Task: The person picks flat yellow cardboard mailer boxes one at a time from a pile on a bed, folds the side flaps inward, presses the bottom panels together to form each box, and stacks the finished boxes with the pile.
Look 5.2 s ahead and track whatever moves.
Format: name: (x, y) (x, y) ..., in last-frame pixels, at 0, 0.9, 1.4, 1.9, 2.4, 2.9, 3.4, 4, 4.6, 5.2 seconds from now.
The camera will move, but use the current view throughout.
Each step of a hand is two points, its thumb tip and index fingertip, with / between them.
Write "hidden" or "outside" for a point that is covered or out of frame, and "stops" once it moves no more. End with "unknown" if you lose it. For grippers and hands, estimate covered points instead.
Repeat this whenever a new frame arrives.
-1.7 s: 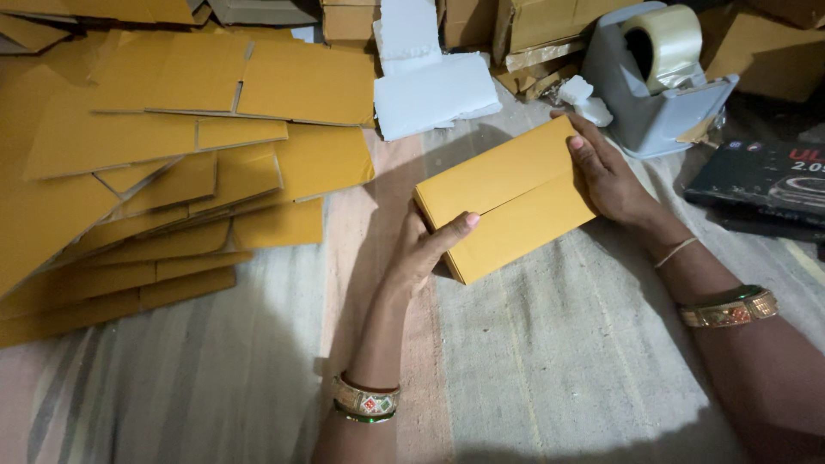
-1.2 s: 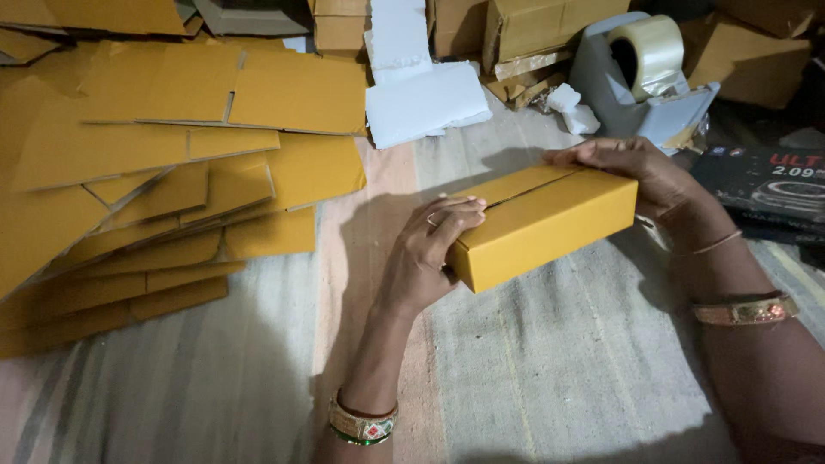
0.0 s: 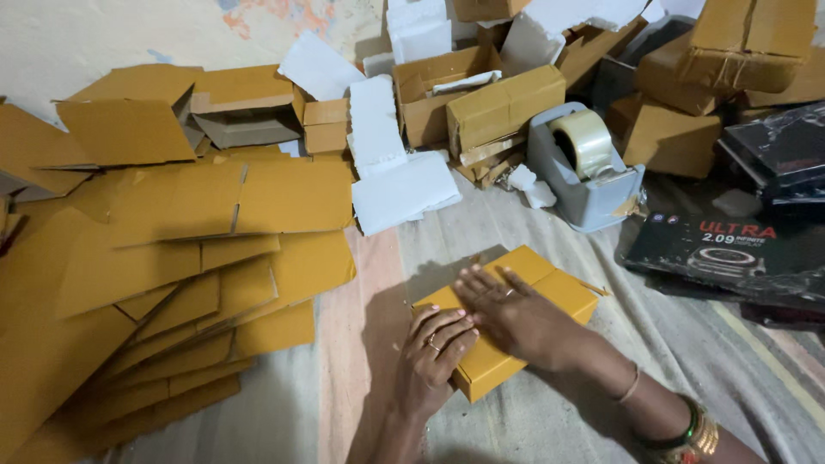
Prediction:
yellow cardboard mailer box: (516, 316) (480, 307) (467, 299) (487, 300) (472, 291) (481, 287) (490, 295) (488, 293) (476, 275) (459, 291)
left hand: (457, 346)/(472, 332) (488, 422)/(443, 320) (562, 302)/(499, 227) (524, 343)/(453, 259) (407, 297)/(380, 293) (444, 307)/(406, 265) (449, 306)/(427, 274) (446, 308)/(422, 275) (485, 319)/(421, 251) (547, 294)/(493, 207)
right hand: (486, 326)/(468, 284) (498, 243)/(486, 234) (507, 238)/(492, 222) (511, 238)/(501, 237) (514, 226)/(495, 218) (527, 224)/(510, 214) (458, 298)/(467, 227) (528, 227)/(515, 206) (508, 221)/(497, 212) (506, 222)/(493, 205)

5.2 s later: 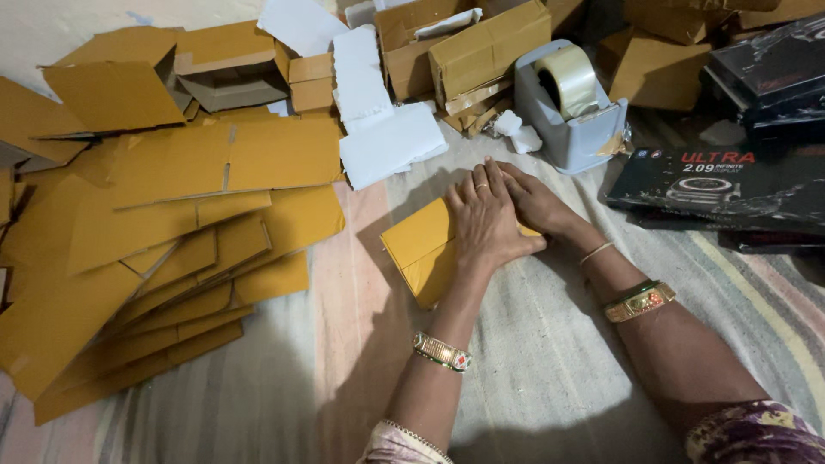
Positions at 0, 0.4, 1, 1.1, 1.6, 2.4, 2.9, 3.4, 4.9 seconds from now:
yellow cardboard mailer box: (454, 245) (471, 230) (480, 228) (480, 228) (484, 229) (488, 225) (477, 222) hidden hidden
yellow cardboard mailer box: (237, 159) (237, 159) (237, 159) (237, 159) (237, 159) (237, 159) (237, 159) (237, 159) (261, 157)
left hand: (540, 244)/(484, 159) (491, 277)/(418, 201) (427, 224)/(389, 219) (430, 225)/(394, 219) (430, 222)/(413, 206) (434, 224)/(422, 208) (431, 231)/(405, 216) (148, 289)/(97, 258) (314, 147)/(330, 162)
right hand: (498, 174)/(486, 159) (501, 172)/(496, 165) (516, 166)/(505, 165) (519, 166)/(507, 165) (497, 188)/(503, 151) (520, 165)/(521, 153) (539, 148)/(515, 158) (518, 164)/(515, 165) (508, 214)/(503, 207)

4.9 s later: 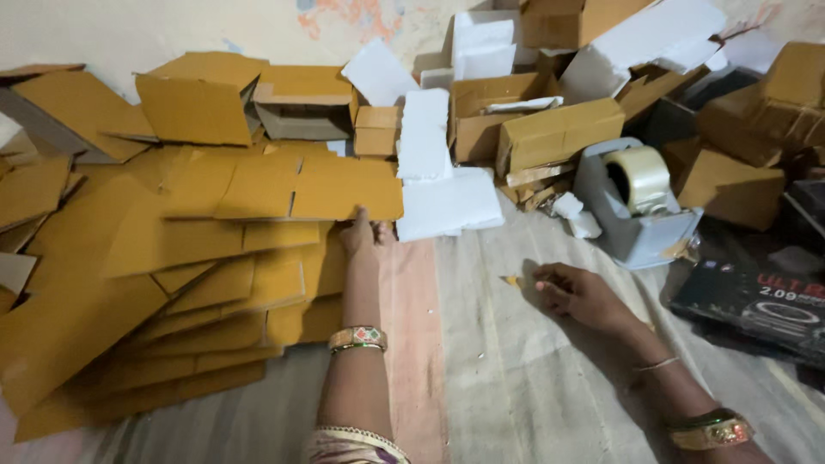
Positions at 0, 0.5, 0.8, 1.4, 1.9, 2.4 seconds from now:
yellow cardboard mailer box: (307, 188) (401, 276) (296, 282) (316, 275) (276, 290) (283, 292)
white foam packing sheet: (449, 204) (449, 204) (484, 225) (489, 234) (487, 208) (472, 196)
left hand: (359, 187)/(371, 204) (472, 282)/(482, 279) (360, 277)/(378, 277) (356, 322)/(376, 320) (340, 304)/(365, 311) (353, 307)/(376, 318)
right hand: (540, 288)/(534, 280) (579, 237)/(519, 245) (548, 238)/(523, 228) (493, 261)/(482, 165) (487, 220)/(491, 190) (463, 200)/(465, 138)

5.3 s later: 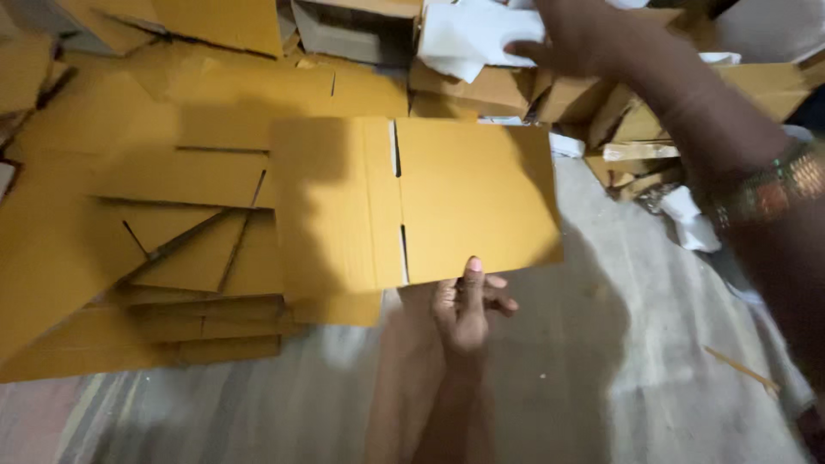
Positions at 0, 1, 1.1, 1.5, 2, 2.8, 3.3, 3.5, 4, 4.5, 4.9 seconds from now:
yellow cardboard mailer box: (415, 206) (589, 264) (574, 258) (583, 283) (626, 314) (599, 308) (601, 312) (606, 318) (601, 326) (597, 321) (596, 320)
left hand: (471, 267)/(481, 267) (475, 263)/(469, 242) (473, 260)/(471, 239) (448, 249)/(453, 229) (503, 407)/(501, 293) (537, 322)/(535, 318) (517, 301)/(485, 257) (520, 310)/(471, 243) (509, 308)/(495, 292) stops

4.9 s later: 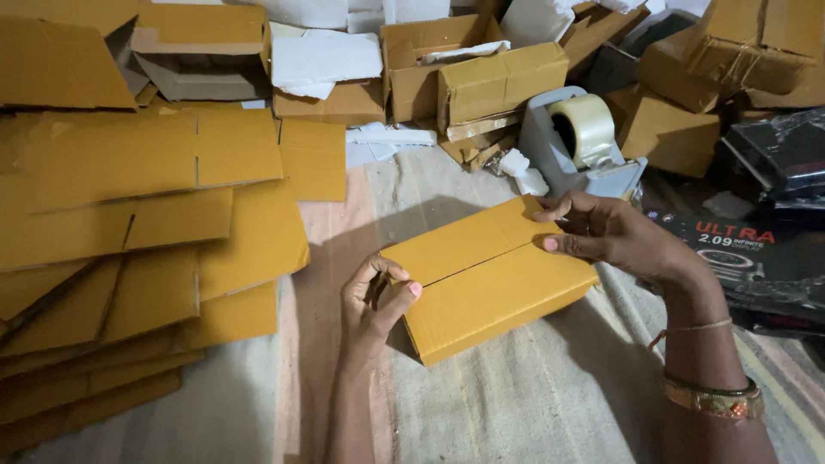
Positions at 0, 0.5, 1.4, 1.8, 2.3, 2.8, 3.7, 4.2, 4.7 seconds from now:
yellow cardboard mailer box: (487, 278) (491, 279) (491, 275) (474, 285) (466, 271) (434, 274) (453, 264) (457, 267) (456, 243)
left hand: (416, 285)/(402, 279) (429, 279)/(415, 244) (419, 279)/(414, 243) (416, 277)/(404, 238) (480, 301)/(397, 243) (530, 305)/(473, 200) (401, 261)/(403, 267) (400, 263)/(405, 260) (430, 316)/(383, 260)
right hand: (547, 243)/(535, 224) (455, 287)/(453, 238) (438, 280)/(424, 235) (487, 233)/(478, 194) (500, 213)/(495, 188) (490, 212)/(485, 192) (485, 207)/(518, 179) (482, 215)/(515, 196) (559, 177)/(512, 169)

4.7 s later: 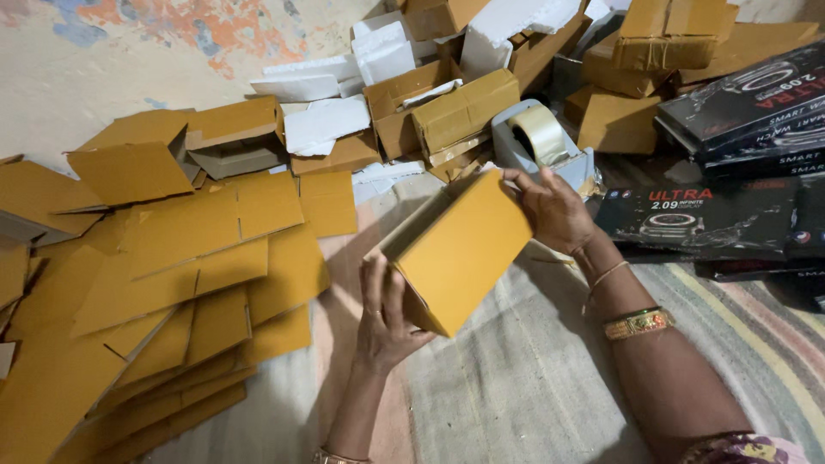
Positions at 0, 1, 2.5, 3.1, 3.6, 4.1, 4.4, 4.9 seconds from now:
yellow cardboard mailer box: (456, 251) (470, 276) (468, 284) (480, 293) (479, 297) (483, 292) (490, 288) (477, 257)
left hand: (448, 321)/(391, 275) (441, 303)/(423, 260) (445, 298)/(389, 267) (447, 310)/(426, 314) (440, 328)/(416, 287) (447, 334)/(408, 275) (453, 332)/(407, 271) (430, 280)/(416, 261)
right hand: (535, 178)/(498, 179) (516, 237)/(507, 220) (509, 257)/(499, 187) (505, 236)/(496, 220) (515, 234)/(512, 223) (499, 221)/(520, 248) (509, 212)/(510, 221) (519, 198)/(509, 177)

